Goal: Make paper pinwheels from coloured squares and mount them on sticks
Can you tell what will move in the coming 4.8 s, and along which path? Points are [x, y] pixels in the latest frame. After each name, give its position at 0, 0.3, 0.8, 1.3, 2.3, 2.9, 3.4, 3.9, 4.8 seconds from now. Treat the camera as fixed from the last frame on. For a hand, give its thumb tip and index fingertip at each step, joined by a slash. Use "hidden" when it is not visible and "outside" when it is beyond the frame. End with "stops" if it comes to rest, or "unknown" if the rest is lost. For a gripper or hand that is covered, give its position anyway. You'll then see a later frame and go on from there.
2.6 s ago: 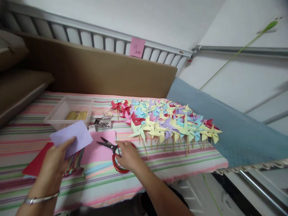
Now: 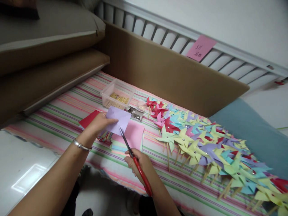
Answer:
lilac paper square: [117, 121] [118, 122] [119, 123] [119, 123] [117, 122] [117, 123] [113, 121] [134, 148] [120, 121]
red-handled scissors: [135, 160] [134, 161] [135, 160] [135, 159] [134, 160] [134, 159] [147, 161] [151, 143] [143, 151]
right hand: [125, 157]/[125, 155] [124, 157]/[125, 155] [123, 155]/[124, 154] [125, 155]/[124, 155] [124, 157]/[124, 157] [124, 157]/[125, 160] [143, 166]/[137, 158] [142, 146]/[143, 136] [134, 150]/[133, 141]

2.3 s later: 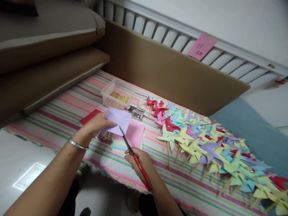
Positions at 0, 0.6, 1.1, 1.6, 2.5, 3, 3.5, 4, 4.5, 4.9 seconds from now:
lilac paper square: [118, 121] [118, 122] [113, 120] [135, 146] [121, 120] [118, 119] [119, 120] [119, 121] [120, 120] [116, 118]
red-handled scissors: [135, 158] [135, 158] [148, 160] [152, 142] [143, 150] [140, 155] [139, 155] [139, 155] [138, 155] [146, 160]
left hand: [118, 125]/[118, 121] [118, 126]/[117, 121] [114, 123]/[114, 119] [137, 145]/[137, 141] [124, 122]/[121, 120] [120, 121]/[119, 119] [121, 122]/[120, 120] [121, 123]/[121, 120] [121, 122]/[120, 120] [118, 121]/[117, 119]
right hand: [124, 156]/[124, 155] [124, 156]/[126, 159] [143, 164]/[138, 157] [143, 145]/[144, 135] [135, 149]/[133, 140] [129, 154]/[129, 152] [129, 154]/[128, 154] [128, 154]/[128, 155] [128, 153]/[128, 154] [140, 162]/[136, 155]

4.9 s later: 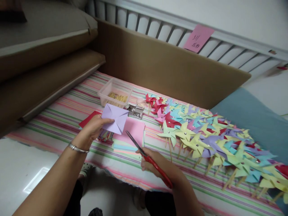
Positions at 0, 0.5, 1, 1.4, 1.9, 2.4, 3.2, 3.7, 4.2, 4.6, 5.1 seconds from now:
lilac paper square: [114, 119] [137, 144] [137, 131] [120, 121] [118, 121] [120, 123] [119, 123] [119, 122] [131, 140] [142, 134] [124, 123]
red-handled scissors: [148, 158] [154, 140] [154, 137] [144, 153] [142, 155] [143, 156] [142, 155] [142, 157] [155, 139] [162, 138] [148, 144]
left hand: [116, 122]/[116, 119] [139, 142]/[139, 140] [138, 132]/[137, 126] [122, 123]/[119, 121] [120, 123]/[118, 121] [122, 125]/[120, 122] [121, 125]/[119, 122] [120, 123]/[118, 121] [131, 141]/[131, 138] [141, 133]/[141, 131] [128, 124]/[125, 122]
right hand: [142, 161]/[137, 154] [146, 143]/[146, 133] [145, 138]/[147, 129] [134, 152]/[133, 149] [132, 154]/[132, 155] [133, 155]/[133, 157] [131, 155]/[132, 157] [133, 159]/[132, 157] [145, 143]/[146, 134] [152, 137]/[155, 130] [139, 146]/[138, 137]

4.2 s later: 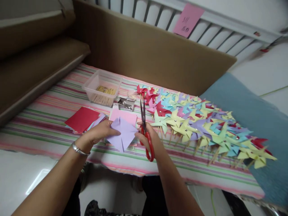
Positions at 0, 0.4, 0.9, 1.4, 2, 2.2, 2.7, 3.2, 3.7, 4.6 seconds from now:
lilac paper square: [122, 133] [132, 126] [113, 116] [107, 115] [108, 116] [107, 116] [108, 116] [118, 127] [131, 126] [105, 115]
red-handled scissors: [145, 130] [152, 127] [139, 135] [134, 146] [134, 146] [133, 146] [132, 145] [150, 131] [150, 127] [133, 143]
left hand: [121, 134]/[122, 131] [130, 125]/[131, 123] [117, 118]/[114, 115] [110, 116]/[108, 114] [110, 117]/[110, 114] [110, 117]/[110, 114] [110, 117]/[109, 115] [118, 129]/[119, 126] [129, 124]/[131, 123] [109, 116]/[107, 113]
right hand: [135, 134]/[137, 125] [142, 128]/[145, 121] [130, 138]/[129, 129] [125, 146]/[124, 146] [123, 147]/[123, 148] [122, 147]/[123, 148] [121, 147]/[123, 149] [141, 133]/[141, 124] [142, 127]/[143, 121] [123, 145]/[123, 145]

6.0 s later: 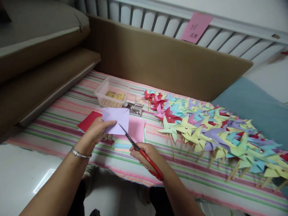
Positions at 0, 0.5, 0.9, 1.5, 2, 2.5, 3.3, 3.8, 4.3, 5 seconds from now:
lilac paper square: [116, 121] [122, 129] [138, 141] [125, 123] [118, 120] [118, 122] [119, 122] [116, 121] [135, 144] [135, 128]
red-handled scissors: [141, 152] [156, 140] [156, 134] [149, 138] [144, 149] [144, 151] [143, 151] [147, 154] [153, 136] [153, 132]
left hand: [119, 122]/[117, 120] [123, 130]/[122, 127] [140, 137]/[139, 136] [129, 124]/[125, 120] [122, 122]/[119, 117] [122, 123]/[120, 119] [123, 123]/[120, 120] [120, 122]/[118, 119] [138, 144]/[139, 142] [138, 130]/[135, 124]
right hand: [129, 152]/[131, 154] [146, 141]/[146, 133] [148, 138]/[148, 129] [142, 141]/[141, 130] [135, 150]/[133, 148] [135, 152]/[134, 152] [134, 152]/[135, 155] [142, 159]/[138, 155] [144, 140]/[145, 129] [145, 135]/[147, 126]

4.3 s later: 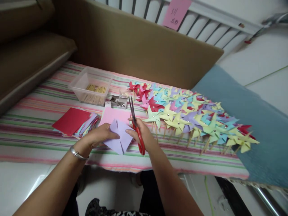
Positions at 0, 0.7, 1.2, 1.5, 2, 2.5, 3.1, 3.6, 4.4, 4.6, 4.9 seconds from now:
lilac paper square: [119, 136] [118, 121] [100, 117] [99, 117] [100, 118] [100, 118] [97, 117] [104, 128] [112, 121] [113, 121] [114, 122]
red-handled scissors: [136, 127] [136, 123] [129, 141] [129, 142] [129, 143] [128, 143] [135, 148] [132, 138] [143, 135] stops
left hand: [121, 137]/[123, 134] [121, 123]/[119, 117] [103, 118]/[100, 118] [102, 118]/[99, 117] [103, 119]/[101, 117] [103, 120]/[101, 118] [100, 119]/[98, 116] [104, 131]/[103, 128] [105, 113]/[103, 116] [104, 110]/[104, 113] [103, 109]/[103, 112]
right hand: [127, 132]/[128, 120] [129, 126]/[130, 117] [119, 143]/[119, 141] [118, 144]/[119, 144] [118, 145]/[119, 146] [118, 145]/[119, 147] [130, 150]/[129, 149] [129, 127]/[128, 121] [115, 115]/[117, 115] [117, 114]/[118, 116] [119, 114]/[122, 118]

